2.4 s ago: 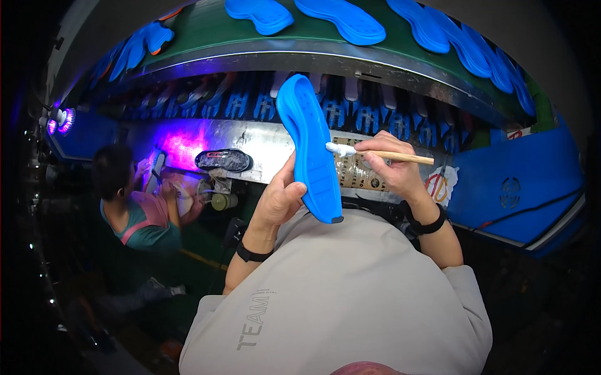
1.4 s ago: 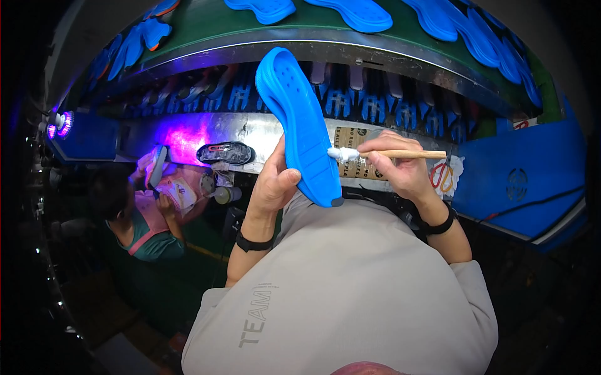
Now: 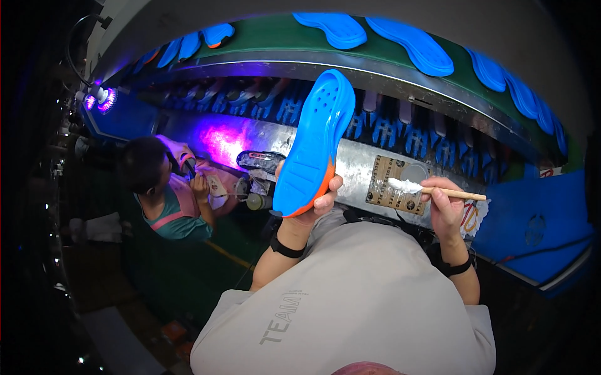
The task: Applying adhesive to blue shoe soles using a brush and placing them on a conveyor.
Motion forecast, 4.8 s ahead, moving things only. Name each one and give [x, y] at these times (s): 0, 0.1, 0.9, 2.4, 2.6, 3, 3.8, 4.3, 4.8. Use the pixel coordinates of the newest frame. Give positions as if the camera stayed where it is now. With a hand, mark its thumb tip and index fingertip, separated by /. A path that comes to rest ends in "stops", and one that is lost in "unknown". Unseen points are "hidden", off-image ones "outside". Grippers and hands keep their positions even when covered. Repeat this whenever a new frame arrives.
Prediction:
wooden-handled adhesive brush: [437, 191] [437, 190] [438, 197] [434, 181] [442, 178] [430, 168] [430, 186] [431, 199] [448, 192]
blue sole with orange trim: [218, 35] [218, 35] [218, 35] [356, 190] [358, 185] [368, 188] [365, 177] [358, 169] [323, 167]
left hand: [280, 163]/[330, 153] [280, 163]/[333, 153] [225, 16]/[254, 6] [341, 203]/[352, 172] [344, 201]/[355, 169] [353, 204]/[365, 170] [350, 194]/[360, 157] [341, 183]/[352, 151] [294, 177]/[335, 167]
right hand: [434, 191]/[423, 184] [433, 190]/[423, 183] [435, 196]/[430, 192] [431, 182]/[431, 179] [429, 175]/[425, 169] [422, 165]/[416, 155] [416, 189]/[410, 183] [418, 203]/[411, 197] [445, 193]/[434, 185]

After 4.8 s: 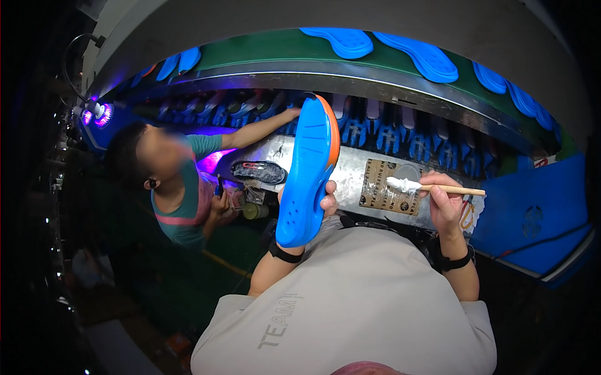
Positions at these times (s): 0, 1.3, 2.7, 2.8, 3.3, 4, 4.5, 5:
wooden-handled adhesive brush: [436, 188] [440, 194] [418, 180] [415, 179] [429, 174] [420, 172] [422, 179] [418, 201]
blue sole with orange trim: [309, 171] hidden hidden hidden [314, 38] stops
blue sole with orange trim: [189, 60] hidden [263, 93] [265, 101] [341, 151] [357, 167] [353, 157] [343, 153]
left hand: [284, 182]/[322, 170] [247, 74]/[242, 60] [240, 101]/[276, 89] [245, 113]/[282, 95] [336, 191]/[348, 155] [347, 210]/[358, 165] [344, 204]/[355, 159] [337, 206]/[342, 154]
right hand: [432, 190]/[422, 183] [438, 193]/[432, 187] [412, 180]/[412, 179] [411, 178]/[410, 176] [420, 171]/[414, 166] [405, 173]/[401, 165] [406, 181]/[402, 174] [404, 203]/[397, 200]

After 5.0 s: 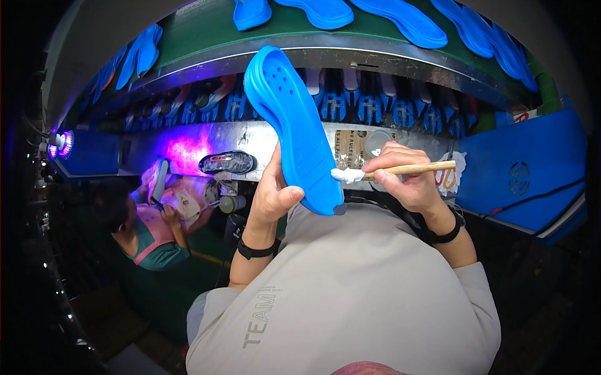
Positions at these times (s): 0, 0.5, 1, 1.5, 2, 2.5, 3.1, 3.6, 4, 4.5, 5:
wooden-handled adhesive brush: [393, 171] [389, 175] [386, 168] [411, 153] [399, 158] [400, 145] [398, 143] [392, 144] [395, 140] [383, 147] [387, 141]
blue sole with orange trim: [297, 131] [290, 133] [281, 131] [268, 106] hidden hidden hidden hidden hidden hidden hidden
blue sole with orange trim: [147, 52] [147, 52] [147, 52] [147, 52] [147, 52] [146, 55] [290, 188] [309, 155] [318, 162] [313, 163] [313, 159]
left hand: [302, 191]/[301, 131] [299, 197]/[293, 130] [295, 196]/[290, 128] [230, 137]/[285, 110] [154, 50]/[173, 52] [137, 77]/[143, 83] [238, 151]/[256, 134] [275, 171]/[297, 152] [306, 183]/[320, 153] [302, 186]/[316, 154] [301, 186]/[317, 151]
right hand: [378, 175]/[370, 173] [373, 178]/[365, 175] [371, 173]/[362, 167] [405, 153]/[396, 148] [391, 158]/[384, 154] [391, 146]/[388, 143] [391, 143]/[390, 143] [383, 144]/[383, 143] [382, 141]/[373, 133] [367, 152]/[360, 144] [372, 146]/[364, 140]

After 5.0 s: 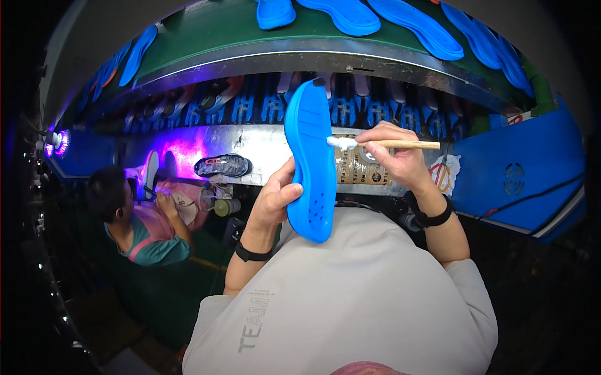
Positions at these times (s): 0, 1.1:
wooden-handled adhesive brush: [383, 143] [402, 155]
blue sole with orange trim: [312, 160] [237, 87]
left hand: [299, 187]/[314, 153] [223, 93]/[253, 70]
right hand: [369, 148]/[361, 143] [393, 161]/[382, 152]

